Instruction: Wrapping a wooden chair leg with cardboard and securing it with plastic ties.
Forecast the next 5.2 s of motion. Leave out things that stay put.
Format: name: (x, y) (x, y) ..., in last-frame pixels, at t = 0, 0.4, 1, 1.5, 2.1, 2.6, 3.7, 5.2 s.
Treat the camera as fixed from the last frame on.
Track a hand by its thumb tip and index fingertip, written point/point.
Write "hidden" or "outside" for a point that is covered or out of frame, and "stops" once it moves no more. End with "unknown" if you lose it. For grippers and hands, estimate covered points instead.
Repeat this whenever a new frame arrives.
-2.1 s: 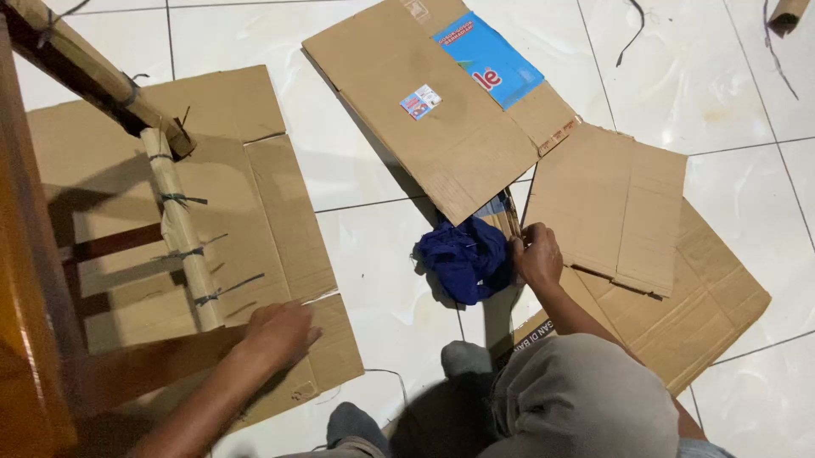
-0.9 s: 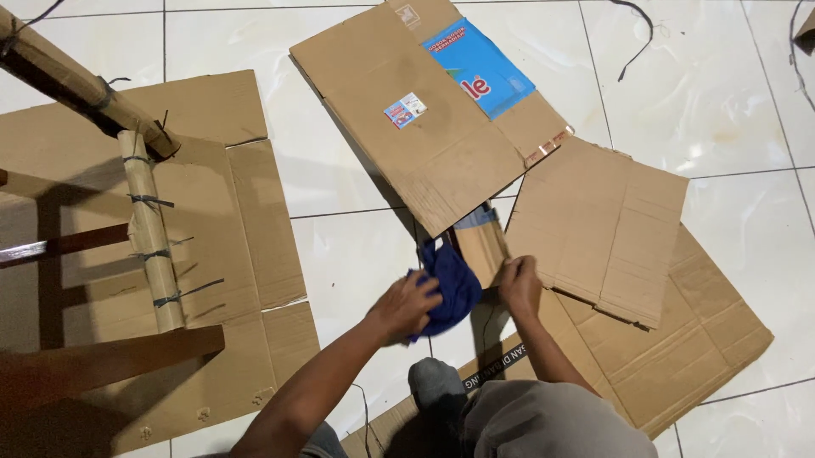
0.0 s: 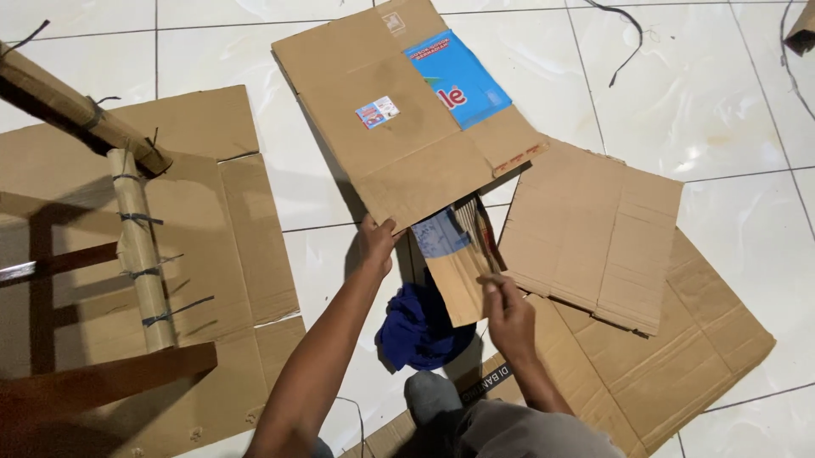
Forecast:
flattened cardboard box with blue label: (402, 109) (459, 140) (598, 233) (560, 248) stops
creased cardboard strip with blue tape: (448, 249) (450, 250) (452, 250) (442, 250) (356, 279) (128, 412) outside (122, 425)
left hand: (393, 219)/(384, 210) (440, 263)/(432, 234) (451, 287)/(453, 274) (428, 266)/(432, 251) (337, 270)/(348, 257) (187, 415)/(186, 429) (109, 431)/(14, 417) (181, 414)/(115, 395)
right hand: (492, 287)/(481, 278) (513, 258)/(505, 255) (613, 344)/(612, 346) (503, 300)/(510, 279) (384, 272)/(371, 226) (208, 371)/(201, 326) (115, 432)/(129, 377) (245, 417)/(263, 377)

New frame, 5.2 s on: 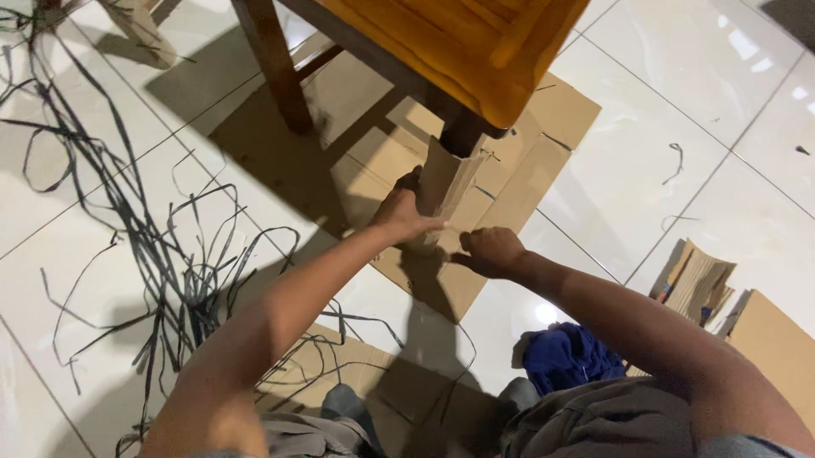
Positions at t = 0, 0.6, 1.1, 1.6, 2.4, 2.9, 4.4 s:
creased cardboard strip with blue tape: (444, 188) (447, 185) (447, 185) (447, 185) (447, 185) (447, 185) (439, 158)
black plastic tie: hidden hidden hidden (204, 186) (219, 184) (336, 187) (470, 170)
left hand: (440, 219)/(413, 176) (327, 258)/(325, 231) (285, 297)/(280, 267) (230, 260)/(214, 246) (240, 207)/(229, 194) (338, 182)/(327, 177) (450, 176)/(416, 154)
right hand: (451, 260)/(472, 252) (445, 289)/(455, 276) (395, 311)/(393, 291) (378, 331)/(354, 292) (376, 311)/(362, 287) (380, 239)/(375, 232) (461, 175)/(468, 162)

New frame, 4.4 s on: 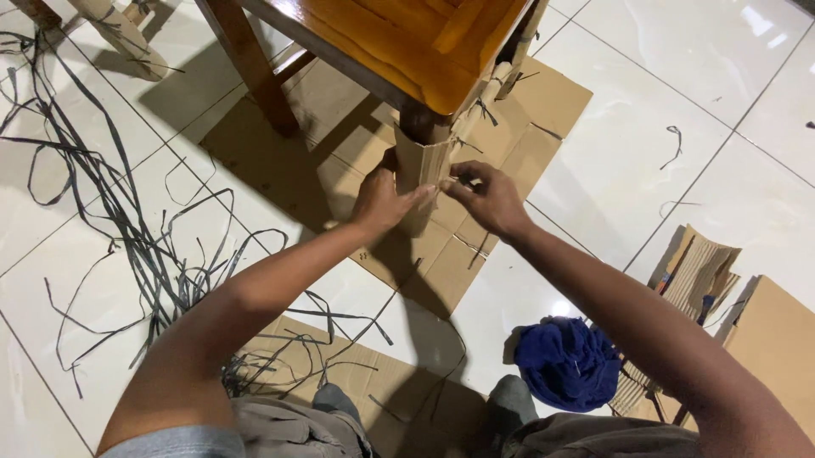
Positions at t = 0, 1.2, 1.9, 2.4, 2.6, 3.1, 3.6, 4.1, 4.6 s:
creased cardboard strip with blue tape: (420, 172) (423, 157) (424, 159) (426, 161) (429, 157) (429, 162) (426, 171) (426, 169) (423, 165)
black plastic tie: (453, 182) (481, 117) (459, 141) (456, 143) (461, 149) (459, 158) (416, 138) (402, 141) (423, 155)
left hand: (433, 189)/(400, 169) (448, 163)/(430, 131) (444, 166)/(428, 140) (440, 176)/(425, 133) (449, 170)/(431, 128) (435, 185)/(419, 127) (394, 144)/(381, 163) (380, 149)/(368, 148) (418, 155)/(417, 163)
right hand: (442, 188)/(450, 174) (489, 130)/(483, 114) (439, 168)/(453, 142) (408, 168)/(436, 146) (418, 169)/(443, 144) (429, 171)/(447, 146) (432, 167)/(448, 147) (431, 165)/(451, 151) (421, 164)/(446, 152)

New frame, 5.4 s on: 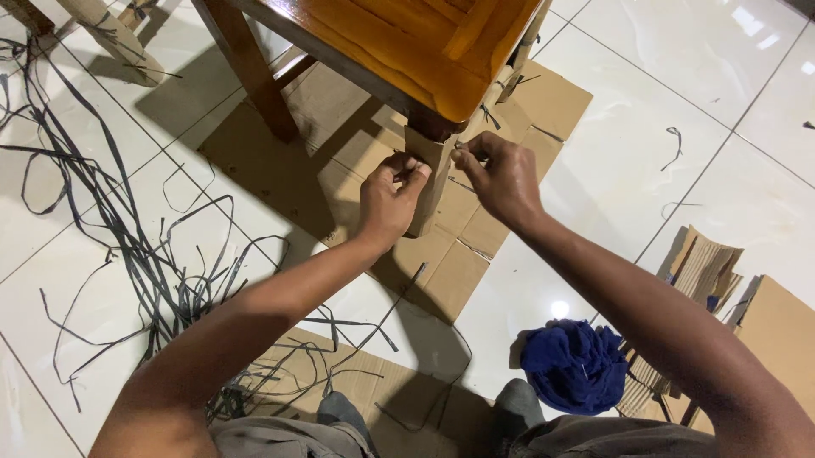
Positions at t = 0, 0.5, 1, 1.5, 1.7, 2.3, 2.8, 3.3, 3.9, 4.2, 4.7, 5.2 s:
black plastic tie: (446, 155) (439, 170) (437, 176) (439, 184) (438, 183) (437, 185) (440, 183) (433, 191) (434, 183) stops
left hand: (426, 172)/(419, 175) (426, 182)/(421, 185) (432, 182)/(431, 181) (435, 187)/(433, 183) (442, 187)/(440, 183) (436, 194)/(429, 186) (428, 197)/(431, 195) (432, 192)/(433, 195) (427, 195)/(430, 194) (422, 186)/(419, 183) (419, 188)/(413, 179) (416, 189)/(421, 184)
right hand: (455, 158)/(458, 156) (445, 180)/(445, 173) (443, 182)/(442, 177) (445, 189)/(438, 183) (432, 202)/(435, 181) (448, 202)/(447, 196) (456, 207)/(457, 202) (437, 216)/(441, 198) (448, 197)/(439, 187) (442, 191)/(437, 186) (438, 187)/(440, 184) (442, 191)/(436, 190)

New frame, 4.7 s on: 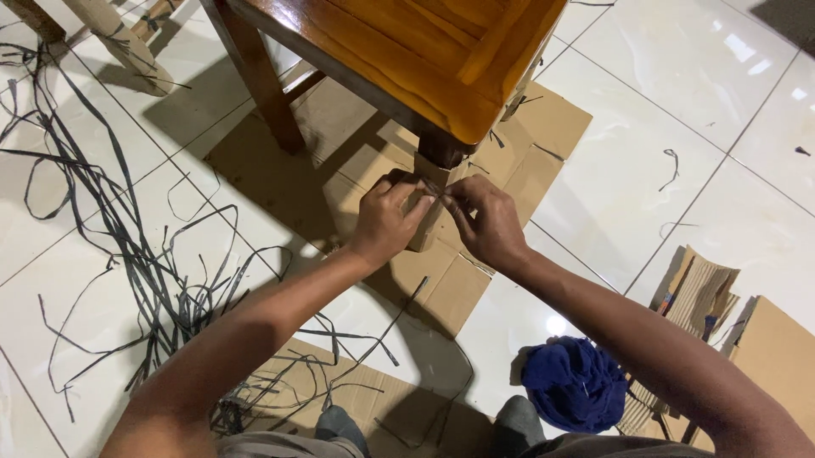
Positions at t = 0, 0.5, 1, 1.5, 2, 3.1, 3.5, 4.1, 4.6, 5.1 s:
black plastic tie: (439, 193) (440, 194) (441, 202) (442, 192) (447, 180) (456, 180) (454, 183) (453, 180) (453, 185) (441, 186)
left hand: (427, 199)/(422, 190) (425, 200)/(430, 195) (431, 208)/(429, 202) (425, 190)/(421, 191) (425, 182)/(415, 177) (448, 200)/(452, 195) (428, 194)/(440, 187) (431, 194)/(441, 184) (434, 198)/(436, 202) (438, 202)/(435, 202)
right hand: (447, 199)/(448, 195) (451, 202)/(445, 201) (448, 209)/(448, 203) (458, 197)/(469, 178) (461, 182)/(464, 178) (461, 183)/(466, 176) (468, 188)/(469, 184) (473, 178)/(470, 178) (468, 190)/(464, 196) (451, 200)/(443, 193)

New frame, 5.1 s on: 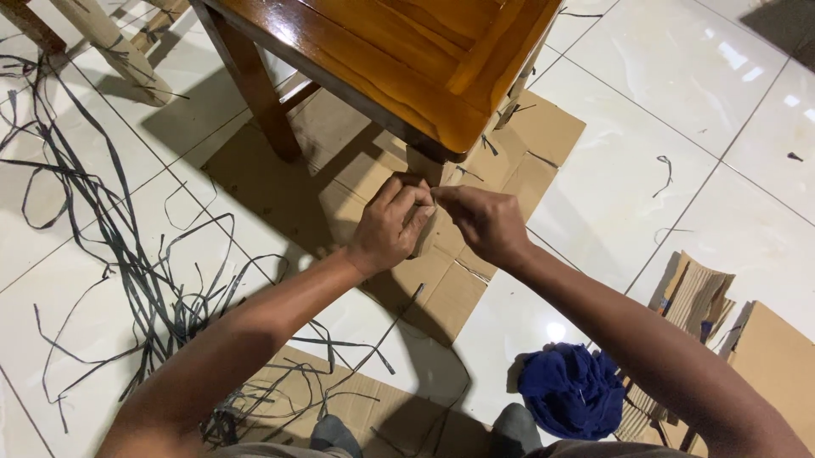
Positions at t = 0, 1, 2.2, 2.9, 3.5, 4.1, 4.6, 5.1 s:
left hand: (431, 207)/(428, 207) (427, 193)/(428, 192) (424, 192)/(420, 191) (427, 195)/(427, 190) (424, 193)/(421, 191) (421, 187)/(421, 182) (420, 187)/(421, 184) (439, 194)/(407, 189)
right hand: (444, 204)/(436, 197) (444, 199)/(444, 189) (439, 201)/(439, 197) (438, 202)/(438, 196) (445, 202)/(445, 198) (448, 216)/(450, 215) (442, 227)/(443, 230) (438, 239)/(442, 237)

